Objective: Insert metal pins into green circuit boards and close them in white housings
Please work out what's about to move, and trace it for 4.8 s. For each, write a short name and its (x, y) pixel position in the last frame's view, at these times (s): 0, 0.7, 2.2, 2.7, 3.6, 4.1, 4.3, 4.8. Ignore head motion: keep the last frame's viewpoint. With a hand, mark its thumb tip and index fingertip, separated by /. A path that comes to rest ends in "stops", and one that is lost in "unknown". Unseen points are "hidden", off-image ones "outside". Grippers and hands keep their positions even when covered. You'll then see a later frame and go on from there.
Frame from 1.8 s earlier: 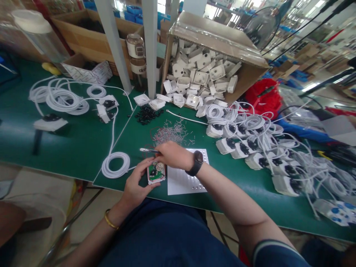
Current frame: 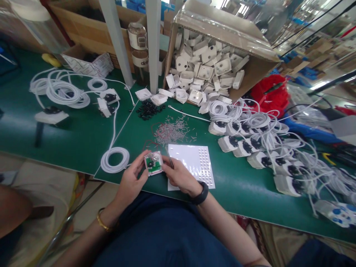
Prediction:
metal tweezers: (170, 158) (172, 161) (133, 126) (167, 129) (154, 174) (161, 164) (159, 165) (156, 168)
left hand: (150, 168)/(147, 151) (156, 174)/(150, 152) (154, 172)/(157, 155) (156, 172)/(158, 155) (157, 173)/(155, 153) (157, 172)/(155, 155) stops
right hand: (161, 166)/(154, 160) (162, 169)/(162, 160) (137, 129)/(137, 125) (161, 141)/(157, 138) (162, 169)/(153, 171) (160, 166)/(156, 166) (158, 167)/(155, 167) (155, 168)/(158, 168)

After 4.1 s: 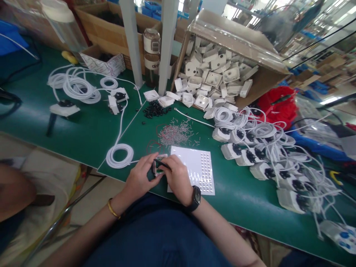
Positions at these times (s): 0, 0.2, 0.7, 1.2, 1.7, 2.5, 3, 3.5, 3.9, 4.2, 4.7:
metal tweezers: (163, 164) (161, 165) (158, 168) (237, 183) (230, 191) (230, 191) (205, 173) (199, 168) stops
circuit board unit with coiled white cable: (158, 167) (157, 168) (157, 166) (160, 167) (172, 179) (172, 172) (169, 164) stops
left hand: (158, 172)/(158, 155) (158, 172)/(158, 155) (157, 172)/(158, 157) (163, 177)/(156, 154) (169, 189)/(175, 167) (172, 184)/(170, 161) (173, 177)/(166, 156) stops
right hand: (162, 166)/(158, 166) (160, 167)/(157, 166) (157, 168)/(160, 168) (250, 179)/(219, 180) (216, 181)/(214, 184) (216, 183)/(217, 186) (200, 171)/(200, 174) (186, 166)/(187, 167) stops

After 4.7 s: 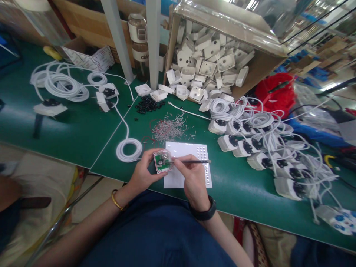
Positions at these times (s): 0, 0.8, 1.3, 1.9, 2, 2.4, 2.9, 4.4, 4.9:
metal tweezers: (192, 162) (191, 159) (217, 158) (172, 100) (169, 95) (196, 156) (190, 162) (177, 160) (176, 160)
circuit board unit with coiled white cable: (162, 161) (162, 161) (165, 161) (167, 165) (167, 165) (167, 166) (166, 163) (165, 163) (162, 162)
white housing cover: (166, 89) (166, 89) (166, 89) (166, 89) (167, 91) (197, 173) hidden (166, 160) (163, 160)
left hand: (166, 173)/(160, 151) (165, 173)/(158, 153) (164, 170)/(166, 161) (161, 173)/(162, 151) (162, 174)/(163, 151) (167, 173)/(169, 156) (168, 172)/(160, 148) (164, 172)/(157, 147) (160, 153)/(162, 153)
right hand: (175, 161)/(178, 161) (174, 159)/(178, 160) (191, 143)/(183, 137) (161, 96)/(161, 94) (168, 98)/(169, 98) (192, 160)/(200, 169) (185, 168)/(196, 157) (166, 169)/(165, 162) (160, 169)/(163, 165)

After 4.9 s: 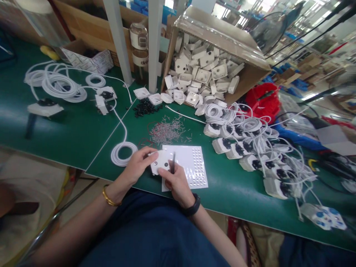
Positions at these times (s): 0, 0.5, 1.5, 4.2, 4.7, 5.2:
metal tweezers: (174, 161) (181, 149) (192, 132) hidden hidden (198, 154)
white housing cover: (160, 162) (157, 163) (161, 169) stops
left hand: (159, 155)/(160, 155) (132, 137)/(137, 135) (176, 131)/(174, 135) unknown
right hand: (158, 170)/(160, 166) (169, 166)/(161, 158) (193, 138)/(191, 139) (177, 143)/(184, 141) unknown

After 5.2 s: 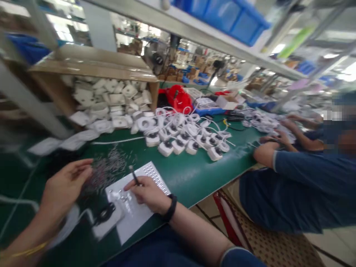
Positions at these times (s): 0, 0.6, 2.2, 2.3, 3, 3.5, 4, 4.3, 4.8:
metal tweezers: (135, 177) (128, 210) (58, 206) (50, 205) (67, 239) (73, 233) hidden hidden hidden
circuit board unit with coiled white cable: (107, 218) (110, 218) (67, 206) (61, 205) (76, 237) (72, 232) (176, 179) (197, 173) (202, 168)
white housing cover: (109, 224) (111, 222) (64, 214) (57, 213) (72, 247) (76, 237) (171, 182) (190, 176) (196, 171)
right hand: (129, 192)/(123, 193) (125, 215)/(120, 220) (69, 225)/(60, 199) (61, 225)/(54, 196) (77, 254)/(71, 227) (76, 251)/(75, 218) (174, 190)/(178, 174) (193, 182)/(199, 168) (199, 176)/(205, 163)

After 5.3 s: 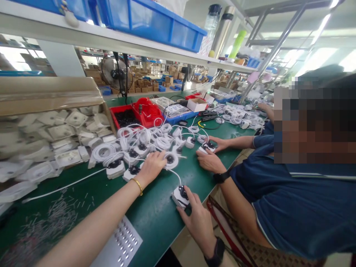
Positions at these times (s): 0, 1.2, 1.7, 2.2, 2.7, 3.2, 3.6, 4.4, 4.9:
circuit board unit with coiled white cable: (181, 197) (206, 154) (206, 145) hidden hidden hidden hidden hidden hidden
white housing cover: (179, 200) (203, 156) hidden hidden hidden hidden hidden hidden hidden
white housing with black mount and cable: hidden (193, 141) (193, 141) (178, 147) (183, 162) (183, 161) (181, 158) (199, 170) (200, 170)
white housing with black mount and cable: hidden hidden (170, 161) (169, 175) (175, 172) (174, 173) (173, 170) (194, 188) (195, 189)
left hand: (162, 163)/(166, 162) (186, 152)/(192, 134) (171, 165)/(172, 158) (173, 180)/(172, 168) (178, 172)/(174, 162) (160, 143)/(158, 145) (165, 145)/(165, 139) (169, 152)/(172, 145) (168, 135)/(171, 134)
right hand: (183, 207)/(184, 188) (206, 158)/(210, 153) (196, 150)/(197, 150) (174, 152)/(178, 145) (186, 166)/(188, 158) (173, 179)/(181, 165) (169, 174)/(177, 163) (195, 194)/(193, 180) (195, 193)/(194, 180)

